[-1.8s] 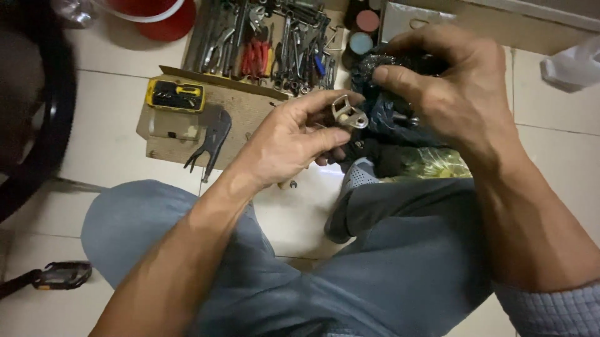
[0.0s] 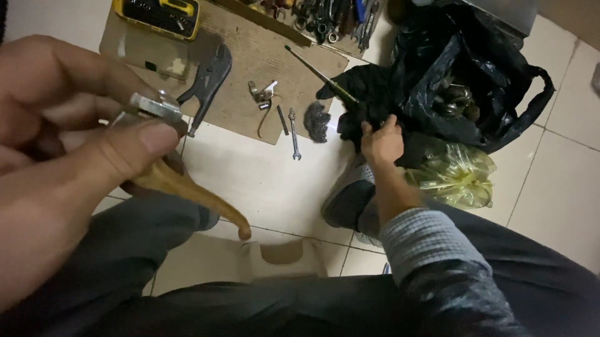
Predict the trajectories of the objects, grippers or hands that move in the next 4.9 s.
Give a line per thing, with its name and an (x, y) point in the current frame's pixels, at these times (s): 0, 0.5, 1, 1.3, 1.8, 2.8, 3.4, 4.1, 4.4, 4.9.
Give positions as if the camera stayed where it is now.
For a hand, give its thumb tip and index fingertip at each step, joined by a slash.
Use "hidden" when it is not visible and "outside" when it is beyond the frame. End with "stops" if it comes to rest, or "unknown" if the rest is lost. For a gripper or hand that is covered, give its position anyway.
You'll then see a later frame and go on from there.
brake lever with tan handle and metal clamp: hidden hidden hidden (221, 153) (236, 168) (188, 86) (255, 98) (254, 96) (276, 115) (259, 141)
black cloth rag: (367, 114) (377, 122) (433, 99) (477, 65) (254, 193) (303, 188) (312, 216) (323, 202) (324, 187) (343, 241)
right hand: (366, 123)/(382, 125) (404, 105)/(406, 109) (508, 40)/(509, 38) outside (279, 146)/(271, 106) (376, 107)/(422, 70) (362, 96)/(408, 9) (393, 76)/(446, 42) (378, 53)/(414, 26) (404, 100)/(432, 60)

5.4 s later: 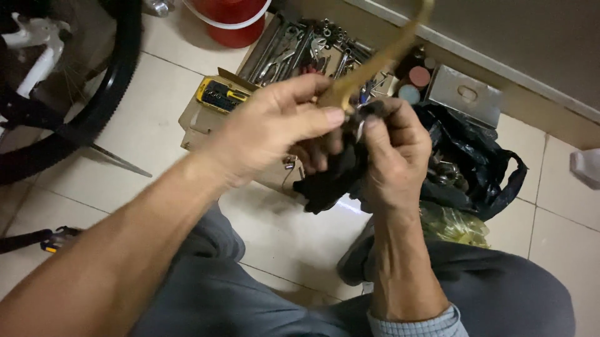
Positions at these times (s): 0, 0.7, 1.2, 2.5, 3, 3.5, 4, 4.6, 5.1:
brake lever with tan handle and metal clamp: (354, 82) (348, 94) (346, 86) (327, 90) (295, 82) (300, 87) (302, 92) (316, 118) (325, 117)
black cloth rag: (337, 170) (328, 171) (329, 172) (321, 173) (318, 165) (318, 160) (316, 167) (322, 170) (331, 163)
left hand: (336, 116)/(357, 102) (337, 109)/(346, 91) (339, 105)/(345, 84) (332, 114)/(315, 114) (323, 96)/(303, 94) (323, 106)/(305, 103) (323, 110)/(309, 90) (322, 109)/(319, 101) (324, 107)/(319, 122)
right hand: (369, 117)/(369, 116) (350, 113)/(360, 118) (353, 116)/(361, 113) (354, 114)/(347, 99) (344, 126)/(344, 113) (362, 122)/(373, 102) (349, 122)/(348, 111) (345, 123)/(352, 112) (366, 121)/(378, 110)

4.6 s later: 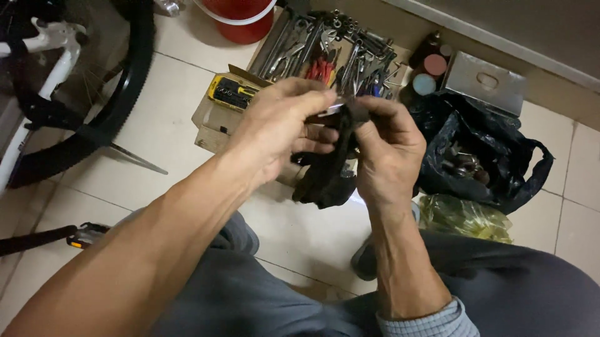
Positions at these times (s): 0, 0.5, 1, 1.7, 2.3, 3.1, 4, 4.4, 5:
brake lever with tan handle and metal clamp: (325, 111) (334, 110) (336, 127) (326, 97) (331, 98) (331, 113) (331, 107) (331, 111) (337, 124)
black cloth rag: (333, 164) (342, 157) (338, 164) (337, 168) (337, 167) (337, 162) (330, 173) (331, 176) (331, 171)
left hand: (331, 101)/(328, 94) (334, 99)/(329, 115) (344, 97)/(344, 106) (319, 67)/(328, 72) (325, 87)/(332, 84) (340, 92)/(342, 87) (348, 84)/(334, 79) (346, 87)/(336, 82) (349, 95)/(339, 91)
right hand: (355, 115)/(363, 104) (377, 112)/(390, 101) (367, 109)/(368, 100) (361, 119)/(357, 106) (359, 119)/(358, 104) (357, 107)/(357, 101) (356, 112)/(361, 105) (364, 107)/(376, 108) (370, 104)/(383, 105)

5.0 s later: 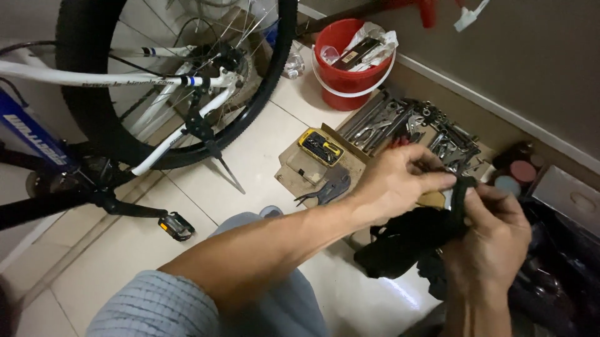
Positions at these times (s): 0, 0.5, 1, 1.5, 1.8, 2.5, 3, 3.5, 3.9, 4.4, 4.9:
brake lever with tan handle and metal clamp: (434, 198) (428, 184) (442, 181) (442, 176) (445, 187) (448, 185) (438, 180) (427, 176) stops
black cloth rag: (412, 236) (424, 232) (432, 235) (418, 240) (419, 241) (411, 240) (422, 222) (411, 241) (411, 237) (417, 235) (430, 234)
left hand: (453, 178)/(442, 173) (446, 164)/(434, 154) (441, 169)/(448, 154) (442, 187)/(448, 154) (443, 188)/(451, 175) (450, 184)/(455, 177) (449, 180)/(452, 173) (437, 176)/(424, 144) (434, 167)/(435, 144) (441, 164)/(430, 155) (433, 160)/(427, 149)
right hand: (464, 190)/(478, 195) (453, 186)/(466, 185) (467, 188)/(481, 185) (458, 188)/(468, 186) (461, 190)/(467, 191) (442, 224)/(450, 188) (458, 181)/(459, 183) (451, 185)/(462, 178) (454, 192)/(467, 187) (453, 186)/(466, 178) (471, 187)/(484, 178)

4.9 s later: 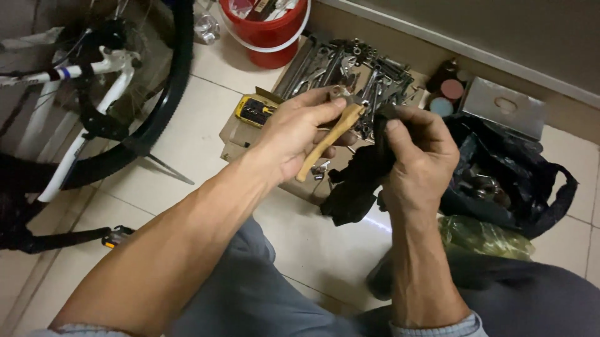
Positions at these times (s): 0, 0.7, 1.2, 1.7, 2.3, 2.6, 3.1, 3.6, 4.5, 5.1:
brake lever with tan handle and metal clamp: (345, 122) (342, 131) (346, 144) (352, 144) (356, 108) (353, 134) (351, 148) (322, 142) (308, 141) (342, 149)
black cloth rag: (360, 180) (362, 184) (371, 177) (374, 179) (374, 170) (371, 173) (366, 181) (362, 199) (340, 218) (367, 161)
left hand: (344, 101)/(341, 91) (359, 98)/(355, 125) (365, 118)/(364, 115) (361, 133)/(367, 103) (370, 118)/(368, 102) (361, 111)/(378, 105) (364, 129)/(373, 124) (328, 112)/(338, 121) (318, 115)/(323, 116) (350, 123)/(351, 112)
right hand: (388, 121)/(397, 108) (372, 123)/(380, 114) (380, 123)/(382, 116) (380, 126)/(382, 118) (400, 119)/(405, 117) (403, 119)/(402, 115) (377, 130)/(381, 120) (393, 170)/(389, 162) (358, 206)/(359, 200) (385, 138)/(393, 124)

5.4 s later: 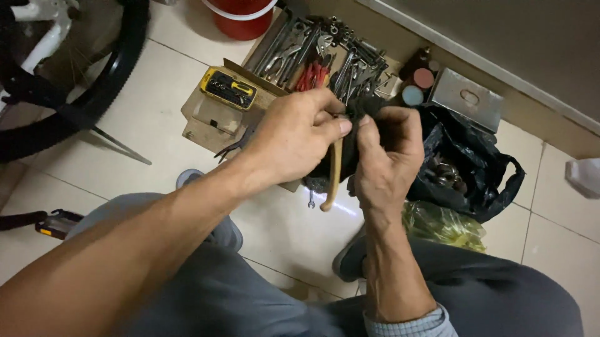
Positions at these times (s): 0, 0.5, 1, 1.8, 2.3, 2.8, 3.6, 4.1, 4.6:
brake lever with tan handle and metal clamp: (337, 145) (348, 148) (353, 136) (343, 128) (327, 132) (324, 127) (330, 137) (326, 137) (330, 140)
black cloth rag: (349, 145) (346, 164) (363, 154) (366, 154) (338, 177) (346, 175) (340, 175) (330, 177) (363, 159)
left hand: (348, 126)/(348, 114) (355, 132)/(357, 115) (364, 142)/(370, 99) (343, 158)/(352, 88) (331, 153)/(349, 107) (306, 135)/(336, 91) (317, 140)/(350, 95) (315, 135)/(347, 106) (333, 163)/(335, 103)
right hand: (364, 119)/(374, 115) (377, 117)/(388, 118) (381, 121)/(393, 114) (400, 125)/(407, 109) (360, 138)/(358, 127) (351, 141)/(352, 129) (359, 140)/(360, 128) (341, 142)/(341, 134) (382, 130)/(391, 121)

